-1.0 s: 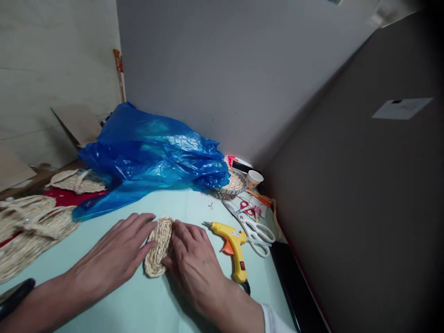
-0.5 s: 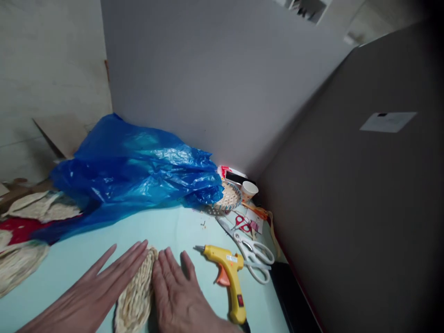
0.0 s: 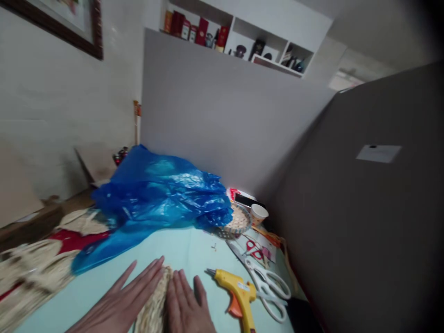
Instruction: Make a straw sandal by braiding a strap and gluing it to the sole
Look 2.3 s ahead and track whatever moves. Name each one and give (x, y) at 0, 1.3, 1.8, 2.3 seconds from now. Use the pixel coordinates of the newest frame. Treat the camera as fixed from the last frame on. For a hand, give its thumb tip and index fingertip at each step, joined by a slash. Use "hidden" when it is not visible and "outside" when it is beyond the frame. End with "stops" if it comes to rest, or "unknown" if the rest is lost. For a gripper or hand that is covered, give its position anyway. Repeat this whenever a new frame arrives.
oval woven straw sole: (154, 305) (143, 234) stops
blue plastic bag: (158, 196) (158, 196) (164, 181) hidden
right hand: (163, 313)/(165, 281) (190, 230)/(185, 234) (189, 213)/(185, 208) (194, 221)/(193, 210)

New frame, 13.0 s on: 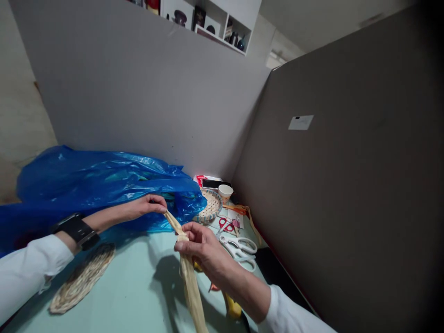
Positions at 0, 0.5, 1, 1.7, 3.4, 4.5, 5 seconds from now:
blue plastic bag: (104, 190) (108, 188) (108, 195) (104, 204) stops
wide straw strip: (191, 282) outside outside outside outside outside outside
thin straw strip: (173, 223) outside (220, 305) outside hidden outside outside
left hand: (169, 208)/(168, 209) (151, 195)/(154, 184) (161, 219)/(162, 210) (202, 305)/(192, 300) unknown
right hand: (174, 248)/(182, 235) (234, 290)/(220, 272) (268, 309)/(250, 282) outside/(220, 279) (221, 318)/(211, 322) outside outside

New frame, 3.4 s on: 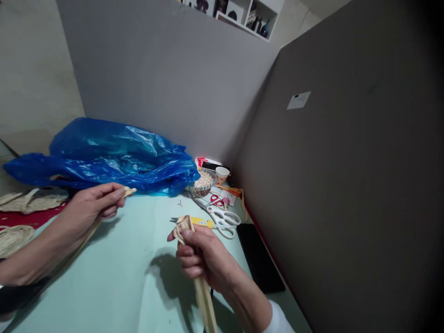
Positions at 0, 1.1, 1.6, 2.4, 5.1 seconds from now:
wide straw strip: (200, 282) (162, 260) (158, 257) (147, 277) hidden
right hand: (177, 231)/(173, 241) (152, 251)/(140, 277) (154, 252)/(140, 286) (144, 263)/(144, 265) (224, 222)/(223, 210)

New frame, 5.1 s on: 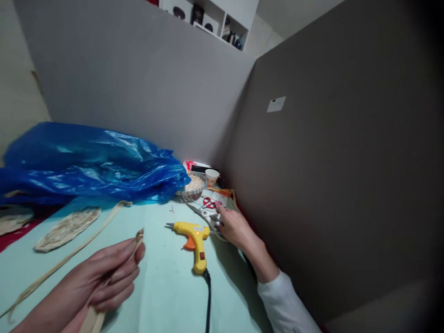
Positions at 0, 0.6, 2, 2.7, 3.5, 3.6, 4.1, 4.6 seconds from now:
wide straw strip: hidden (90, 293) (69, 327) outside outside outside (143, 280) (37, 297)
large white-handled scissors: (210, 220) (214, 196) (153, 251) (145, 256) (210, 219) (218, 214) (203, 212) (201, 218)
right hand: (218, 223)/(215, 211) (215, 212)/(216, 194) (177, 268)/(167, 246) (170, 281)/(160, 252) (213, 231)/(209, 211) (229, 224)/(220, 208) (211, 210)/(206, 209) (129, 229)/(132, 220)

